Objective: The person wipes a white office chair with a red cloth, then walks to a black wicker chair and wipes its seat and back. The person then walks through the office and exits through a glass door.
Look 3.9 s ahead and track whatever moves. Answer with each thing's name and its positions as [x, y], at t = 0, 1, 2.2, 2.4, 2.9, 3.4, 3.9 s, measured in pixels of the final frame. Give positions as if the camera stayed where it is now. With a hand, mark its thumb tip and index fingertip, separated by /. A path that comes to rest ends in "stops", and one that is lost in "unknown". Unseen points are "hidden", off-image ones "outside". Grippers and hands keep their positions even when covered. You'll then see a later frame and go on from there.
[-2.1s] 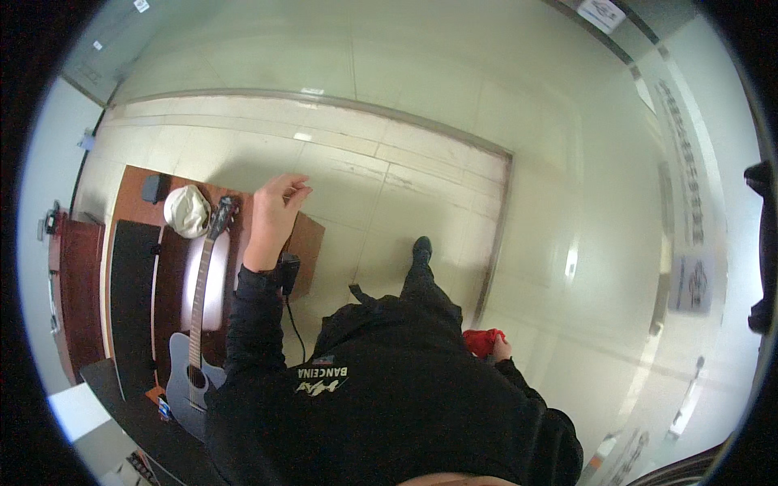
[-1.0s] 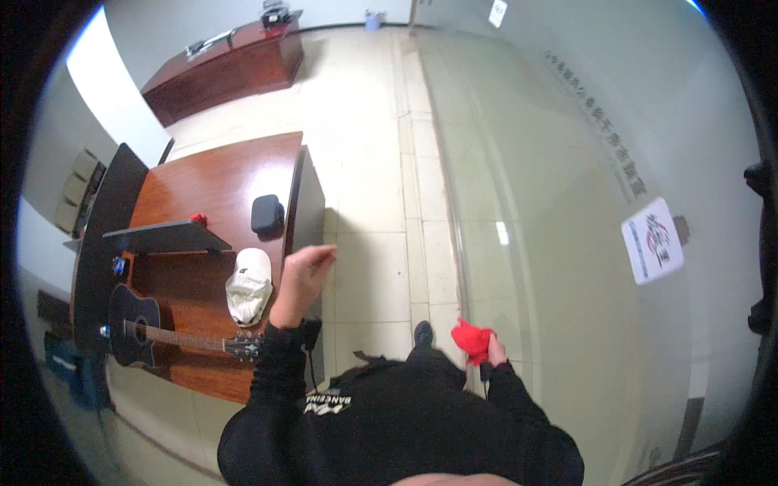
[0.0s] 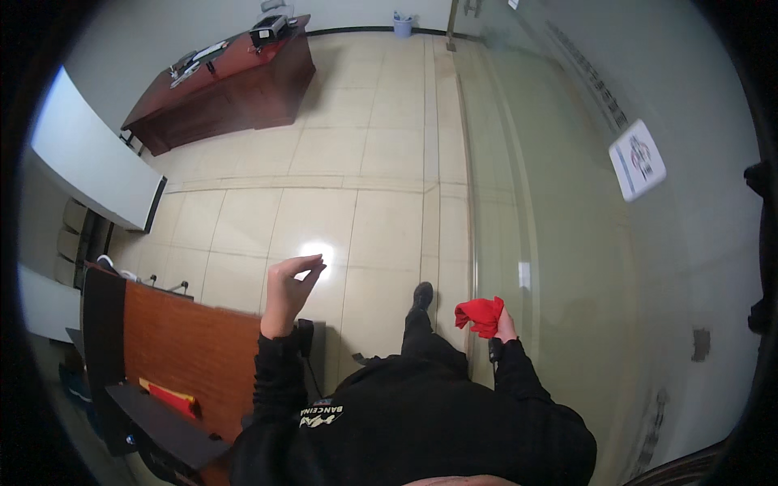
red cloth: [479, 315] [464, 127] [447, 35] [446, 29] [449, 15] [448, 2] [447, 1]
left hand: [318, 265]/[316, 257] [360, 33]/[361, 31] [380, 19]/[379, 21] [386, 15]/[384, 18] [396, 4]/[395, 6] outside outside
right hand: [499, 299]/[482, 302] [469, 118]/[457, 124] [453, 31]/[446, 34] [450, 27]/[443, 29] [455, 12]/[453, 16] outside/[452, 2] outside/[451, 0]

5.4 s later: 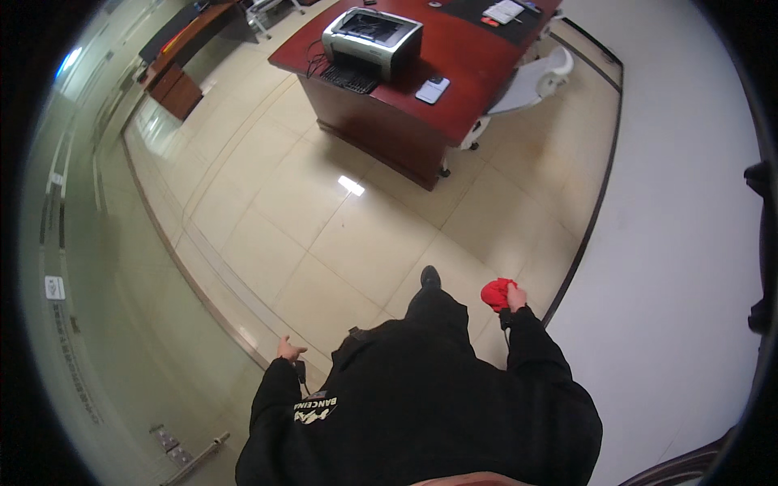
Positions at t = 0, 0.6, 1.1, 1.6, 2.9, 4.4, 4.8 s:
red cloth: [497, 293] [418, 189] [298, 133] [243, 90] [222, 16] outside outside
left hand: [306, 347]/[290, 333] [304, 324]/[294, 318] [227, 247]/[228, 250] [213, 202]/[218, 205] [224, 11]/[227, 9] outside outside
right hand: [509, 283]/[505, 287] [416, 175]/[417, 184] [299, 117]/[298, 126] [241, 80]/[243, 90] [254, 10]/[256, 12] outside outside

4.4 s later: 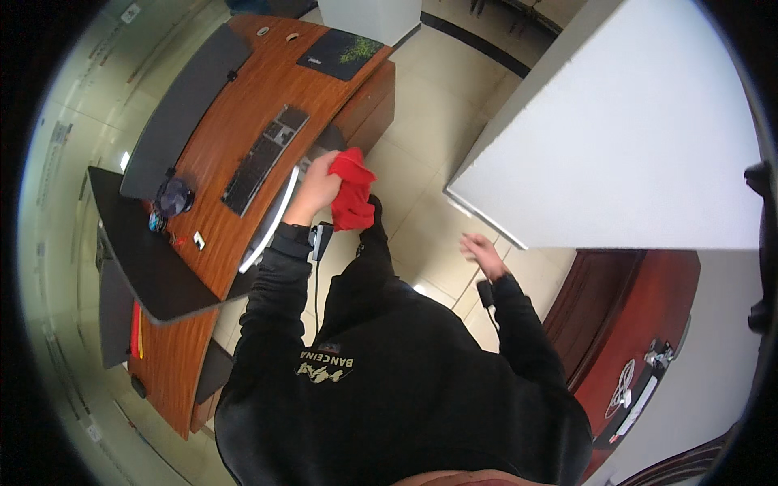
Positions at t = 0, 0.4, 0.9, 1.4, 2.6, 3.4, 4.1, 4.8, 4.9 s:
red cloth: [351, 190] [393, 63] [467, 24] [509, 27] outside outside [531, 12] [471, 7] [467, 9]
left hand: [346, 168]/[354, 162] [380, 37]/[382, 30] [383, 29]/[379, 30] [415, 6]/[412, 11] outside outside [529, 9]/[535, 19] [492, 30]/[492, 35] [489, 33]/[488, 37]
right hand: [462, 242]/[462, 237] [398, 71]/[398, 72] [480, 13]/[470, 16] [516, 21]/[513, 23] outside outside [528, 2]/[530, 9] outside outside

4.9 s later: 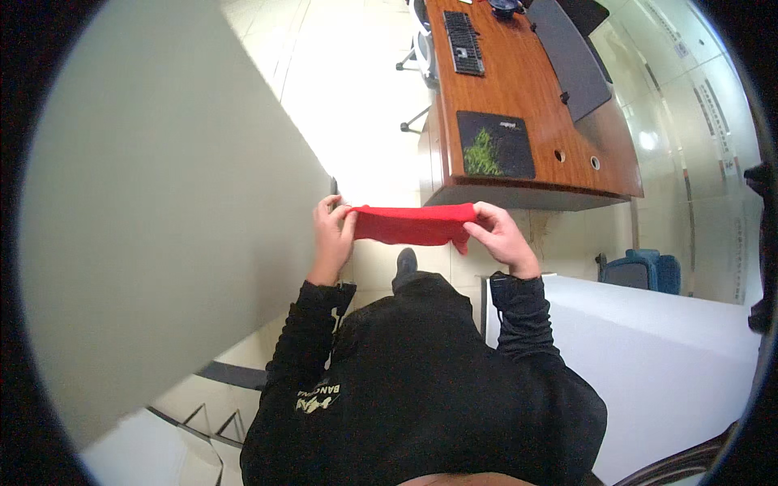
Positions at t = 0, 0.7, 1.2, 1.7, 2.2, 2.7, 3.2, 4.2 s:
red cloth: [412, 225] [389, 25] outside outside outside outside outside outside
left hand: [352, 206]/[350, 204] [394, 19]/[396, 27] outside outside [256, 2]/[255, 7] [238, 23]/[240, 26] outside [198, 12]/[200, 13]
right hand: [465, 221]/[460, 215] [385, 45]/[389, 22] outside outside outside outside outside outside

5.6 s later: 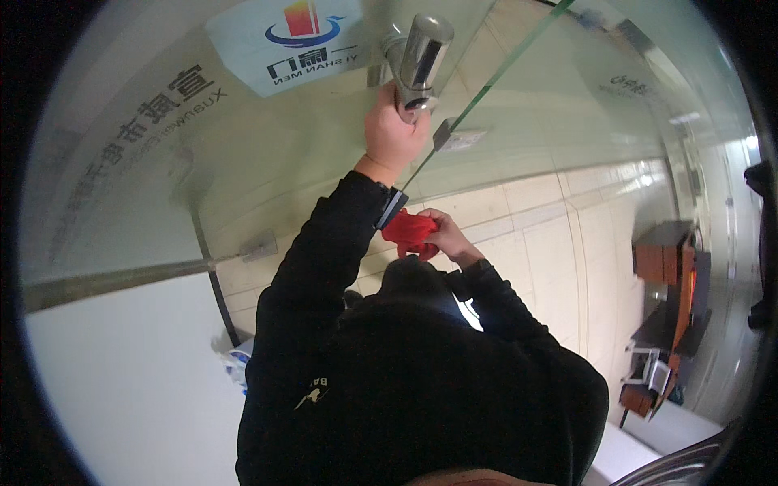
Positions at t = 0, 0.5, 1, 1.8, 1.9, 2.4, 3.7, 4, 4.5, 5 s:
red cloth: [411, 233] [398, 205] [423, 210] [448, 121] [452, 110] [406, 57] [301, 73] [276, 74] [275, 112] [305, 120]
frosted glass door with metal handle: [267, 134] [221, 123] [195, 112] [194, 145] [179, 177] [193, 281] [255, 285] [219, 288] [252, 317] [260, 322]
left hand: [424, 104]/[406, 82] [398, 43]/[378, 28] [346, 21]/[325, 17] [265, 56]/[253, 58] [258, 71]/[248, 71] [316, 92]/[284, 105] [344, 100]/[346, 105] [349, 78]/[361, 83] [399, 137]/[421, 152] [405, 38]/[422, 44]
right hand: [420, 238]/[416, 223] [405, 217]/[401, 199] [424, 210]/[424, 200] [453, 117]/[456, 113] [456, 109]/[456, 106] [404, 54]/[400, 51] [296, 70]/[290, 77] [267, 73]/[260, 83] [269, 112]/[267, 126] [309, 115]/[313, 128]

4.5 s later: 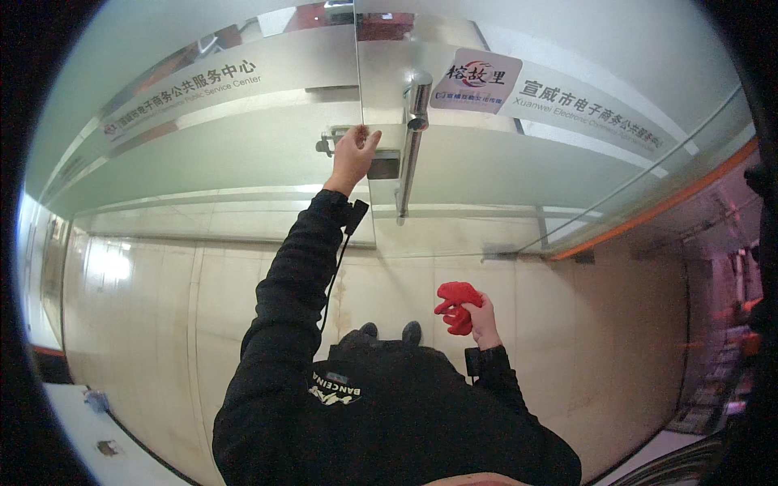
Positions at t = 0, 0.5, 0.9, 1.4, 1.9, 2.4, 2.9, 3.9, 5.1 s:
red cloth: [457, 305] [427, 299] [314, 312] [193, 310] [128, 311] [92, 298] [76, 289] [56, 294] [42, 317]
left hand: [378, 137]/[367, 133] [320, 221]/[313, 199] [217, 368]/[215, 365] [169, 382]/[169, 381] [130, 377]/[132, 379] [92, 366]/[95, 367] [74, 352]/[76, 353] [53, 332]/[55, 334] unknown
right hand: [463, 303]/[468, 292] [422, 300]/[421, 288] [316, 313]/[309, 308] [191, 300]/[188, 295] [121, 303]/[123, 305] [91, 295]/[93, 295] [74, 287]/[74, 287] [55, 292]/[55, 292] [42, 316]/[42, 318]

